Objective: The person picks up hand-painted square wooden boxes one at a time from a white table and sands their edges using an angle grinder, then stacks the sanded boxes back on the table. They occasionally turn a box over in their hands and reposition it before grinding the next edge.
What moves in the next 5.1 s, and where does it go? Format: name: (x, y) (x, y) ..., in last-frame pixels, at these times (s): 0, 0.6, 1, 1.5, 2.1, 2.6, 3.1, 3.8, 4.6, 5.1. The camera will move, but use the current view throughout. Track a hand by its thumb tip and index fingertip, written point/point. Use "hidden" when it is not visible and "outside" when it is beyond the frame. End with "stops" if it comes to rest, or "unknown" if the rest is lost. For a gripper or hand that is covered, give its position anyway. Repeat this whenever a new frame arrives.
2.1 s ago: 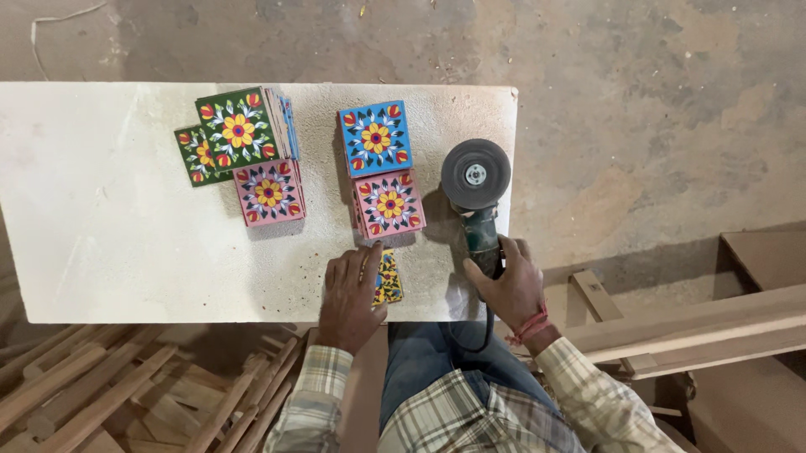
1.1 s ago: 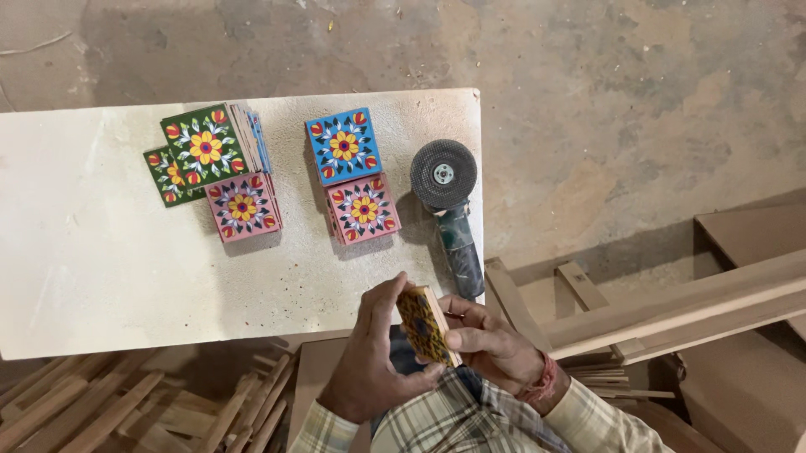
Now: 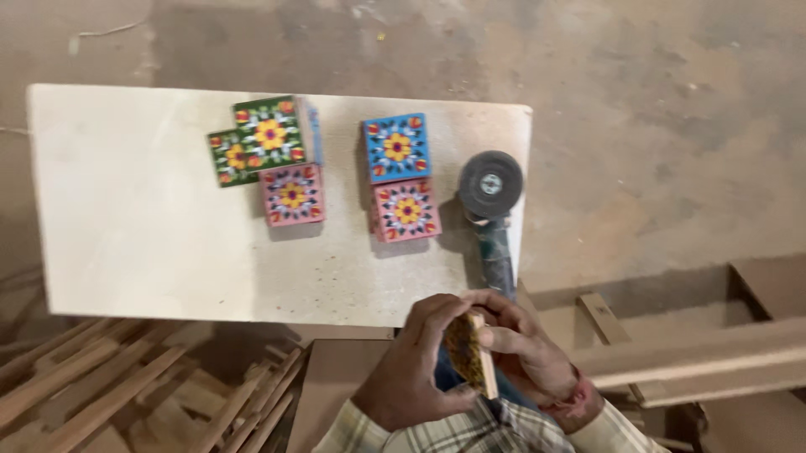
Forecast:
angle grinder: (491, 229) (491, 229) (491, 229) (491, 229) (491, 229) (491, 229) (492, 230) (512, 238) (614, 389) (624, 380)
yellow tile with blue flower: (466, 352) (454, 341) (452, 337) (471, 343) (457, 322) (381, 291) (395, 284) (423, 300) (532, 214) (529, 220)
blue tile with white flower: (484, 352) (473, 342) (468, 338) (483, 346) (464, 322) (411, 297) (397, 284) (385, 272) stops
left hand: (475, 392)/(463, 299) (465, 384)/(443, 291) (465, 379)/(439, 287) (478, 384)/(458, 290) (471, 364)/(439, 271) (414, 331)/(391, 253) (409, 302)/(384, 251) (431, 299)/(413, 273) (523, 214)/(531, 201) (516, 216)/(519, 214)
right hand: (484, 333)/(458, 301) (478, 351)/(445, 307) (483, 361)/(450, 311) (487, 319)/(460, 284) (487, 348)/(460, 303) (501, 326)/(497, 301) (478, 289)/(509, 242) (498, 251)/(495, 236) (616, 396)/(579, 380) (623, 365)/(586, 379)

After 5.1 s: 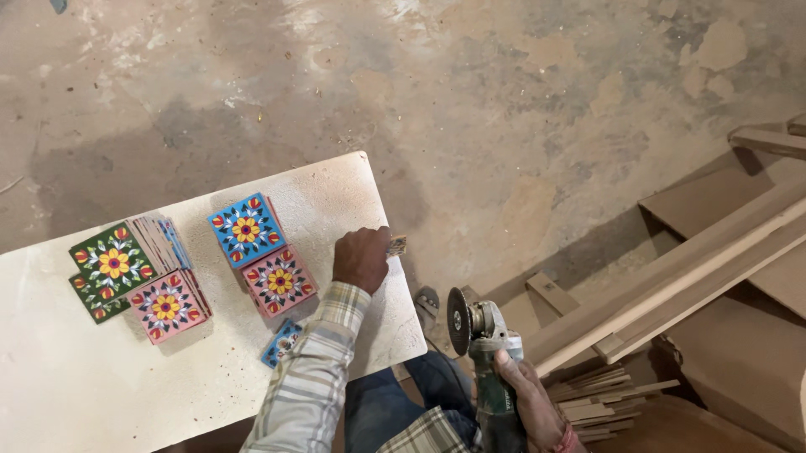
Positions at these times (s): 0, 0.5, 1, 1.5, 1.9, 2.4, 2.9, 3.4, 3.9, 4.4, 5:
angle grinder: (492, 367) (516, 363) (509, 335) (471, 285) (457, 286) (454, 286) (451, 286) (459, 289) (451, 287) (448, 284) (442, 288)
right hand: (502, 350)/(482, 375) (527, 351)/(506, 351) (515, 325)/(491, 339) (456, 269)/(452, 284) (439, 269)/(440, 286) (435, 271)/(435, 283) (431, 269)/(429, 277) (446, 266)/(442, 287) (437, 266)/(433, 284) (434, 268)/(433, 287) (427, 272)/(430, 290)

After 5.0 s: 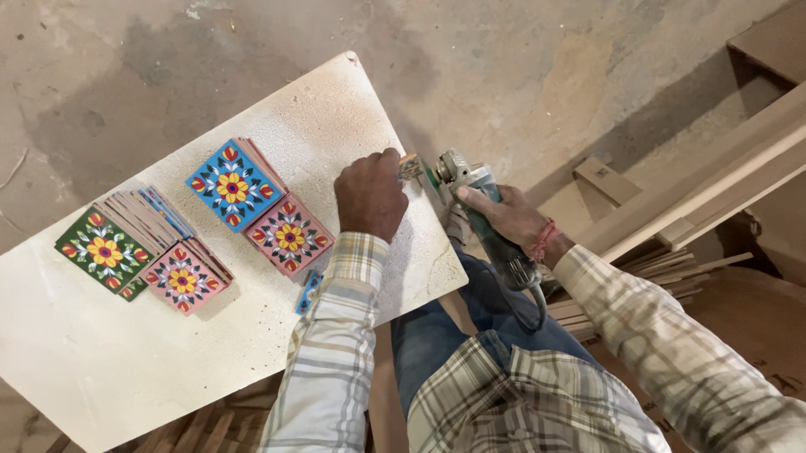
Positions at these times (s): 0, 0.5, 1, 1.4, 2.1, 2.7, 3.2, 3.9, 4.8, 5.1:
angle grinder: (485, 214) (500, 220) (494, 221) (498, 218) (493, 224) (495, 220) (487, 216) (484, 230) (388, 237) (388, 237)
yellow tile with blue flower: (407, 167) (410, 167) (411, 164) (411, 162) (410, 166) (410, 164) (405, 166) (360, 199) (318, 254) (356, 291)
left hand: (396, 177)/(392, 168) (398, 175)/(393, 168) (396, 175)/(394, 164) (401, 177)/(395, 165) (396, 176)/(394, 166) (398, 178)/(395, 166) (390, 171)/(389, 166) (378, 200)/(353, 183) (293, 276)/(304, 232) (322, 296)/(336, 246)
right hand: (463, 194)/(469, 213) (483, 197)/(489, 224) (477, 194)/(475, 213) (481, 195)/(481, 213) (476, 201)/(477, 220) (477, 198)/(473, 212) (468, 197)/(461, 206) (463, 229)/(457, 225) (403, 230)/(423, 218) (426, 299)/(406, 270)

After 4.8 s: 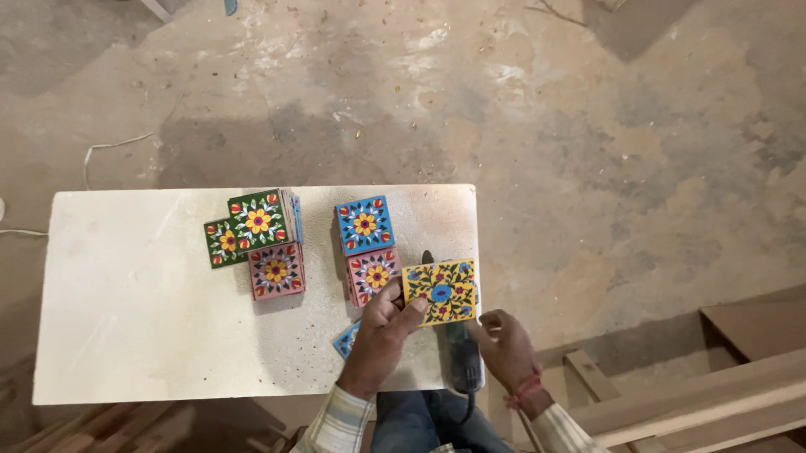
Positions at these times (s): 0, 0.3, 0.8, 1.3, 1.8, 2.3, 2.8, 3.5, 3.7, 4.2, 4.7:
yellow tile with blue flower: (440, 293) (467, 328) (505, 347) (507, 359) (454, 361) (387, 367) (355, 349) (358, 344) (358, 344) (351, 355) (368, 374)
blue tile with white flower: (354, 342) (354, 342) (354, 342) (354, 342) (354, 342) (354, 342) (354, 342) hidden hidden hidden (387, 372)
left hand: (422, 299)/(431, 277) (447, 316)/(460, 292) (481, 334)/(506, 292) (484, 338)/(519, 305) (426, 375)/(429, 325) (397, 406)/(360, 345) (364, 384)/(333, 335) (375, 369)/(343, 323) (375, 370)/(344, 322) (370, 380)/(334, 326) (388, 423)/(352, 332)
right hand: (467, 318)/(479, 318) (516, 347)/(506, 325) (514, 393)/(515, 366) (502, 404)/(510, 377) (486, 366)/(479, 352) (409, 384)/(414, 379) (390, 357)/(395, 352) (386, 352)/(388, 341) (386, 351)/(387, 340) (390, 349)/(387, 355) (393, 360)/(372, 355)

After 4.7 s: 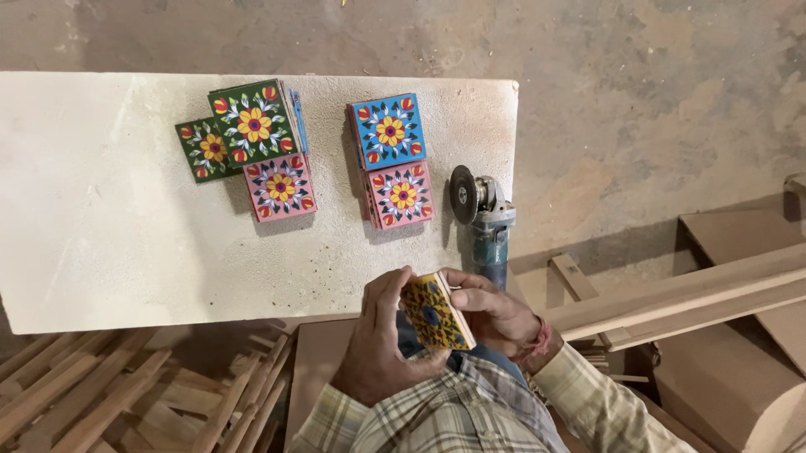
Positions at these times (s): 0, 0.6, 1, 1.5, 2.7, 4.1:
yellow tile with blue flower: (432, 313) (435, 323) (419, 312) (375, 265) (269, 184) (269, 184)
blue tile with white flower: (448, 308) (454, 321) (437, 309) hidden (369, 266) (369, 266)
left hand: (443, 353)/(404, 265) (444, 363)/(425, 274) (427, 347)/(407, 267) (361, 274)/(363, 234) (261, 224)/(187, 201) (422, 166)/(384, 75)
right hand: (453, 295)/(421, 285) (453, 302)/(429, 283) (437, 309)/(415, 287) (431, 290)/(420, 286) (518, 248)/(540, 221) (532, 261)/(542, 249)

